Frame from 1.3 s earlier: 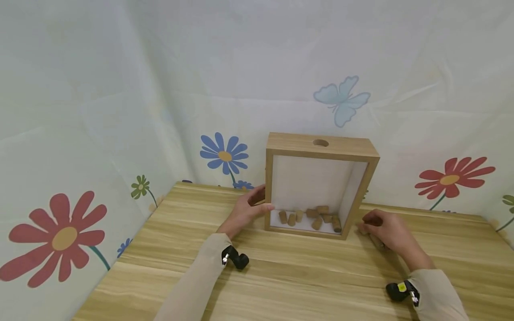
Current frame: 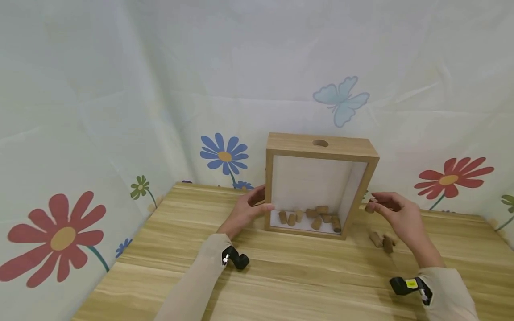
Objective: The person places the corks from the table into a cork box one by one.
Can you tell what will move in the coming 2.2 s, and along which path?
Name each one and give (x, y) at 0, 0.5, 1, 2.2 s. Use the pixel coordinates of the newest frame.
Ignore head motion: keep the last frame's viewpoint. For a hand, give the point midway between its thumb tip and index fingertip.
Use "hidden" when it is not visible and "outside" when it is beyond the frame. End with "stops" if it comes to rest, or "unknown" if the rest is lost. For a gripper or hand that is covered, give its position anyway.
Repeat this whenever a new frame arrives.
mushroom-shaped cork: (371, 206) (383, 186) (392, 154) (331, 137)
right hand: (365, 198) (378, 180) (388, 150) (325, 133)

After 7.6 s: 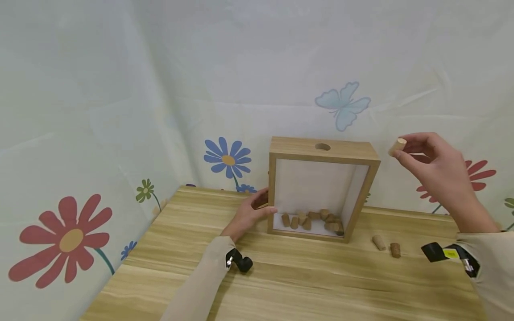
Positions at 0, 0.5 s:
light tan cork: (397, 147) (364, 136)
right hand: (388, 149) (357, 139)

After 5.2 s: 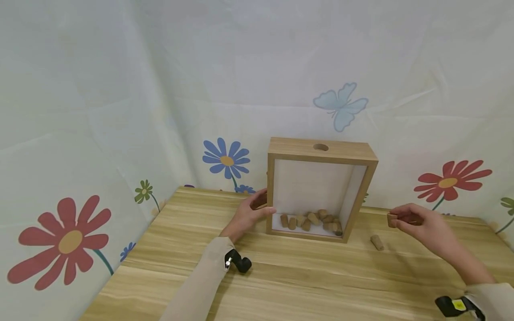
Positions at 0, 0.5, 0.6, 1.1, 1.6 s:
dark brown cork: (392, 220) (389, 182) (390, 172) (373, 147) (332, 141)
right hand: (383, 216) (383, 181) (384, 172) (366, 148) (326, 141)

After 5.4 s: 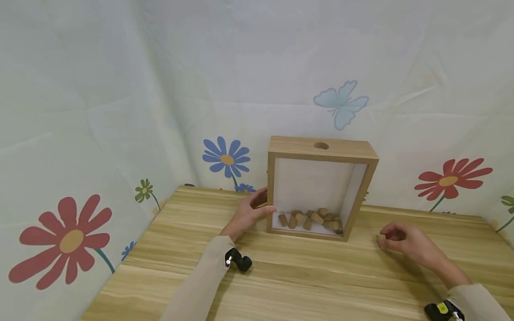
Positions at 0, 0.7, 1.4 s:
pale tapered cork: (381, 240) (385, 196) (385, 144)
right hand: (372, 236) (379, 194) (378, 145)

